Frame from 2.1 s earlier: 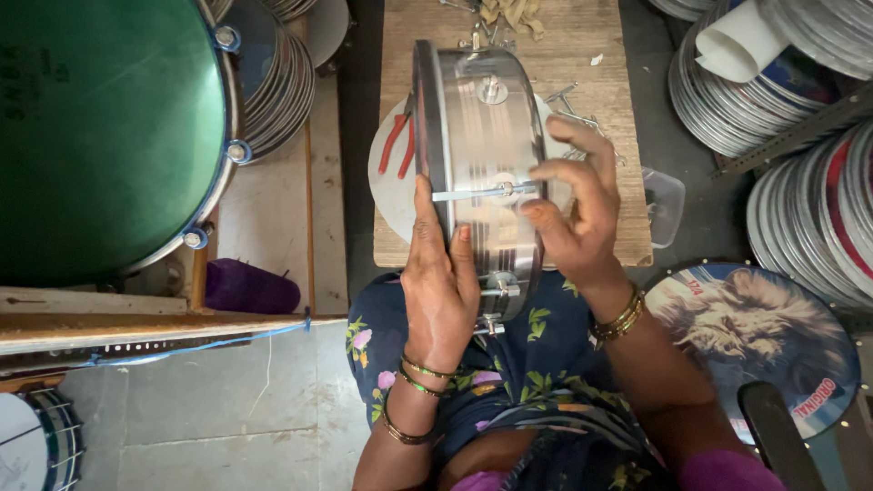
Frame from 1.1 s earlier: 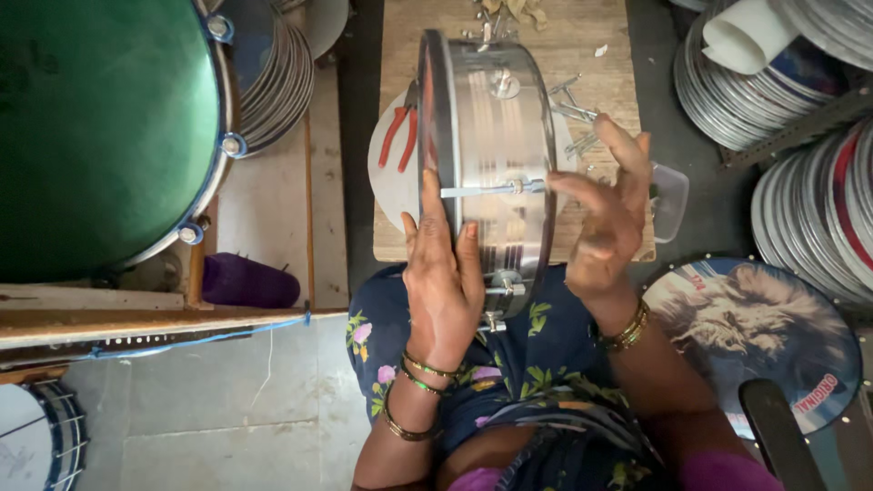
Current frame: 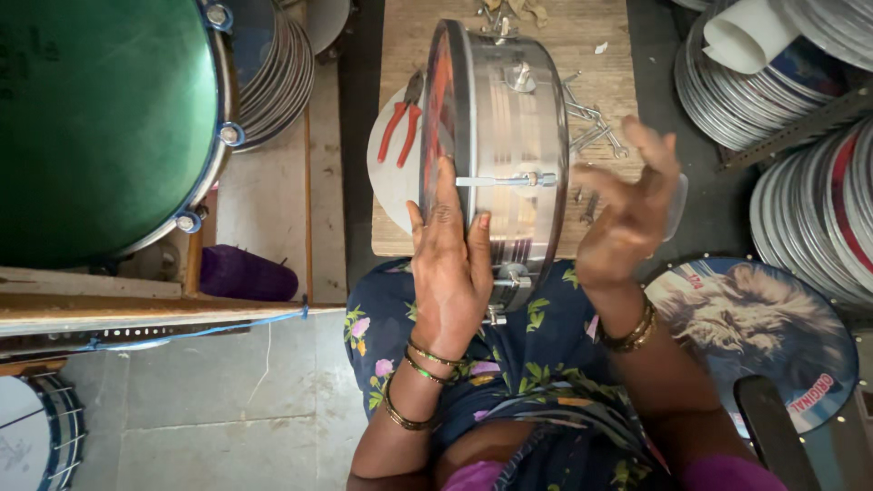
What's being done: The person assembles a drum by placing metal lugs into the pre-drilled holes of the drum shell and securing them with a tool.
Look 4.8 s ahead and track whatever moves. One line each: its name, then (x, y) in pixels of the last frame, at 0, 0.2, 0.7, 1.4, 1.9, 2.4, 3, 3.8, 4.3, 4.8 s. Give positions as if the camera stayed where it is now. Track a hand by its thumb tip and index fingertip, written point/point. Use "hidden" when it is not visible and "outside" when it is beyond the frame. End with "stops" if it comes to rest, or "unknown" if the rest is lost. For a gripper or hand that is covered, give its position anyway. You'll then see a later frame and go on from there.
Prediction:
steel drum shell with red head: (494, 164) (494, 163) (493, 164) (490, 163) (486, 164) (487, 163) (487, 164) (475, 169) (477, 171) (483, 173)
small metal nut: (547, 179) (546, 181) (544, 181) (540, 179) (535, 179) (537, 178) (539, 183) (525, 176) (522, 179) (527, 185)
left hand: (479, 217)/(443, 164) (481, 220)/(442, 166) (481, 219)/(446, 167) (475, 220)/(439, 170) (474, 219)/(435, 168) (475, 219)/(434, 169) (476, 224)/(434, 170) (468, 220)/(415, 166) (461, 216)/(419, 164) (470, 225)/(426, 169)
right hand: (613, 221)/(558, 173) (628, 223)/(567, 166) (606, 209)/(559, 159) (548, 177)/(545, 169) (542, 187)/(542, 167) (537, 180)/(539, 168) (529, 192)/(538, 173) (521, 180)/(526, 168) (511, 189)/(519, 167) (522, 191)/(526, 177)

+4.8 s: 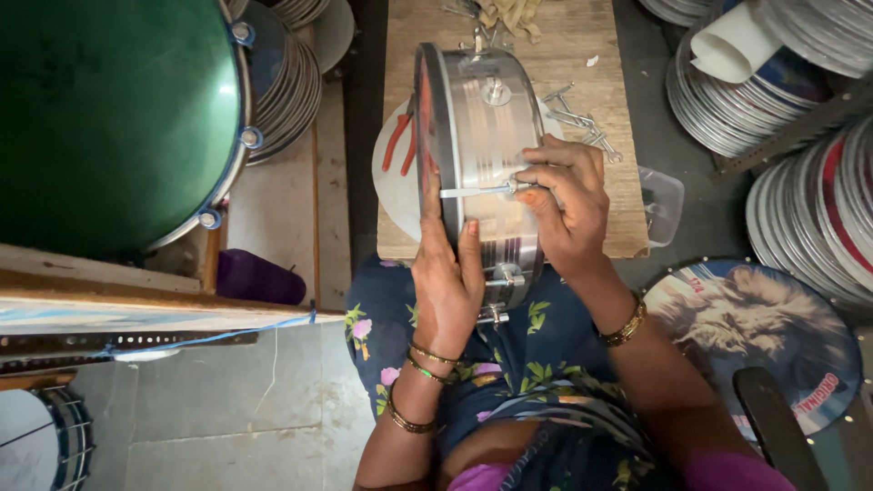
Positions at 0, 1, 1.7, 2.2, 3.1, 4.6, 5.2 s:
steel drum shell with red head: (480, 175) (470, 202) (468, 203) (469, 167) (492, 151) (488, 154) (502, 148)
left hand: (469, 223)/(428, 172) (437, 182)/(410, 138) (426, 194)/(394, 154) (410, 183)/(383, 142) (455, 206)/(405, 154) (457, 229)/(422, 193) (477, 209)/(444, 162)
right hand: (517, 191)/(521, 178) (522, 279)/(518, 245) (499, 237)/(475, 240) (502, 199)/(480, 199) (525, 203)/(509, 202) (625, 177)/(617, 170) (596, 168)/(593, 165)

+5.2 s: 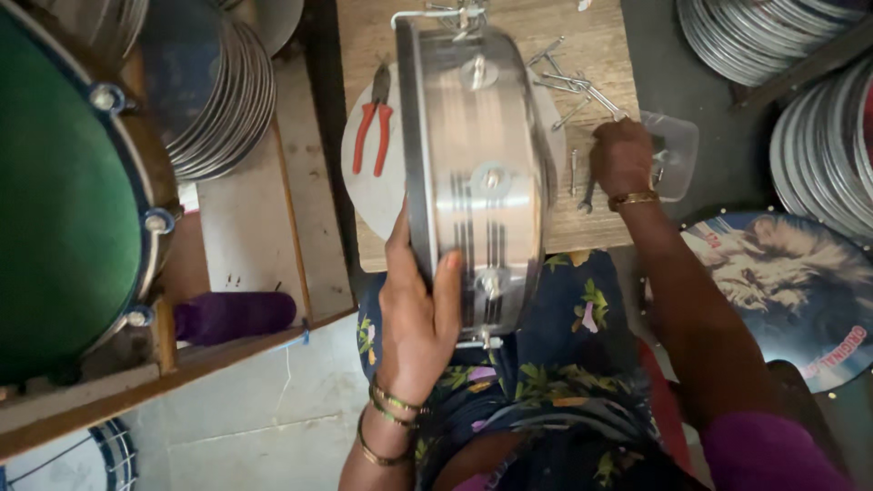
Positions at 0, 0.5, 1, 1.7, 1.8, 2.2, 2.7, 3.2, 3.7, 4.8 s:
steel drum shell with red head: (475, 177) (483, 173) (466, 184) (455, 190) (455, 187) (447, 205) (458, 192) (437, 164) (423, 135) (426, 141)
metal hook bolt: hidden (659, 63) (488, 155) (449, 198) (439, 199) (448, 199) (446, 194) (399, 189) (366, 204) (360, 231)
left hand: (450, 254)/(407, 199) (445, 226)/(411, 171) (464, 228)/(423, 175) (469, 233)/(424, 178) (473, 231)/(430, 180) (466, 240)/(387, 177) (434, 222)/(376, 164) (399, 215)/(335, 170) (381, 229)/(315, 186) (376, 232)/(293, 198)
right hand: (599, 142)/(596, 139) (635, 111)/(689, 36) (488, 199)/(462, 112) (478, 215)/(411, 168) (473, 221)/(414, 170) (483, 210)/(435, 173) (518, 186)/(512, 136) (600, 118)/(601, 108) (617, 143)/(616, 136) (528, 114)/(537, 88)

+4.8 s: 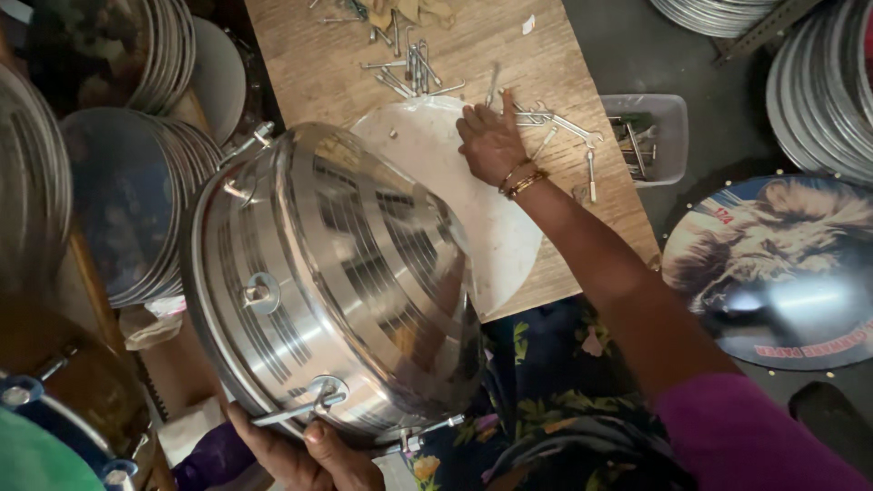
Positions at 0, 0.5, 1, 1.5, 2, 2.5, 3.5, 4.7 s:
steel drum shell with red head: (334, 286) (330, 282) (317, 304) (307, 304) (334, 292) (336, 306) (320, 380) (321, 370)
metal hook bolt: (293, 412) (293, 402) (262, 458) (269, 437) (276, 412) (294, 339) (317, 388) (330, 379)
small metal nut: (393, 134) (393, 134) (393, 134) (393, 134) (432, 177) (503, 257) (336, 480) (343, 462)
left hand: (304, 414)/(222, 406) (305, 407)/(226, 399) (304, 432)/(243, 436) (306, 429)/(249, 429) (293, 424)/(228, 407) (309, 364)/(235, 349) (326, 406)/(254, 398) (339, 400)/(278, 377)
right hand: (461, 151)/(461, 124) (450, 179)/(457, 133) (447, 124)/(448, 92) (402, 131)/(399, 121) (453, 187)/(453, 187) (521, 212)/(518, 193) (388, 336)/(378, 319) (400, 336)/(393, 311)

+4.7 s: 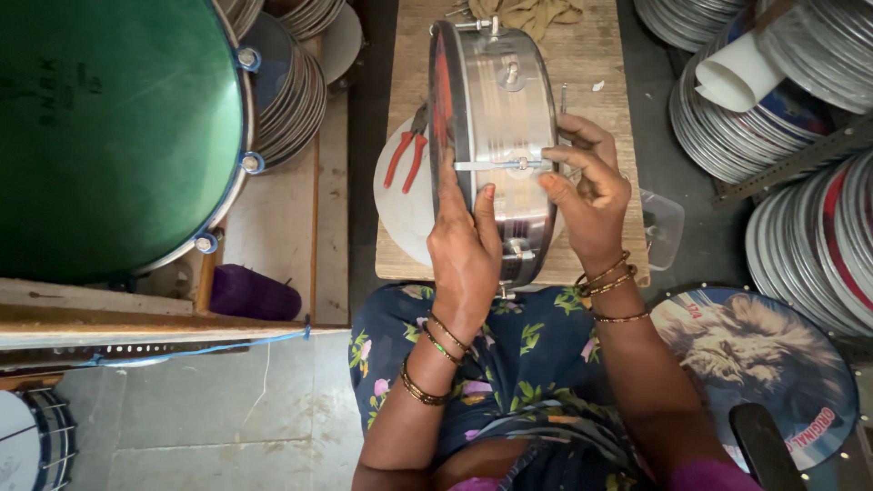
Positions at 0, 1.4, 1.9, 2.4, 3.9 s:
small metal nut: (546, 165) (550, 166) (548, 169) (551, 174) (537, 182)
right hand: (537, 178)/(544, 154) (545, 170)/(548, 158) (544, 174)/(548, 160) (543, 179)/(549, 165) (541, 169)/(599, 103)

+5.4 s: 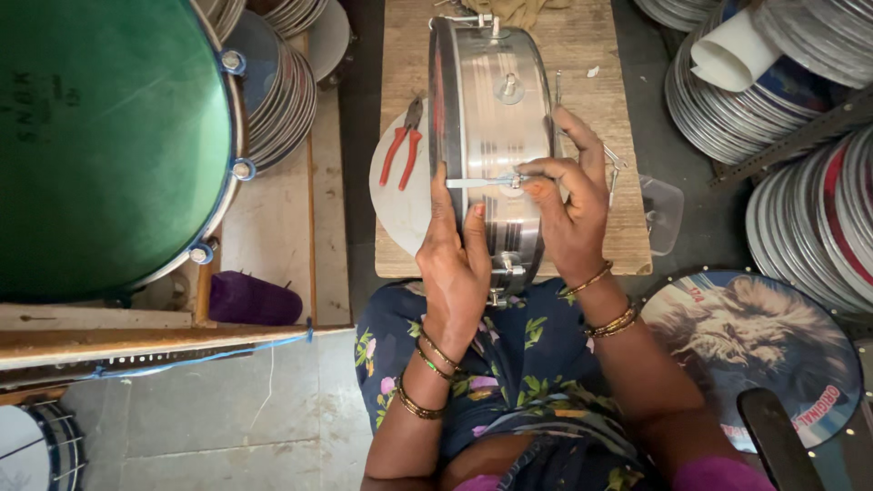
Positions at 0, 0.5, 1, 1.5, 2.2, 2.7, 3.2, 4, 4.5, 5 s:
steel drum shell with red head: (491, 157) (493, 153) (493, 152) (497, 154) (499, 151) (496, 148) (496, 151) (499, 163) (480, 171) (496, 167)
metal hook bolt: (482, 181) (483, 185) (487, 182) (490, 185) (491, 183) (487, 181) (490, 184) (477, 207) (462, 235) (486, 187)
small metal nut: (525, 179) (528, 183) (534, 180) (536, 186) (537, 183) (533, 182) (536, 185) (521, 209) hidden hidden
left hand: (474, 209)/(440, 167) (474, 208)/(438, 164) (479, 207)/(443, 161) (482, 207)/(446, 159) (482, 205)/(448, 159) (478, 206)/(442, 159) (481, 206)/(446, 158) (464, 218)/(436, 171) (454, 133)/(423, 87) (465, 92)/(435, 56)
right hand: (528, 179)/(527, 169) (521, 193)/(531, 173) (532, 186)/(534, 171) (529, 192)/(540, 174) (534, 191)/(541, 169) (527, 185)/(536, 173) (522, 195)/(537, 175) (511, 215)/(522, 199) (484, 246)/(495, 228) (522, 227)/(532, 199)

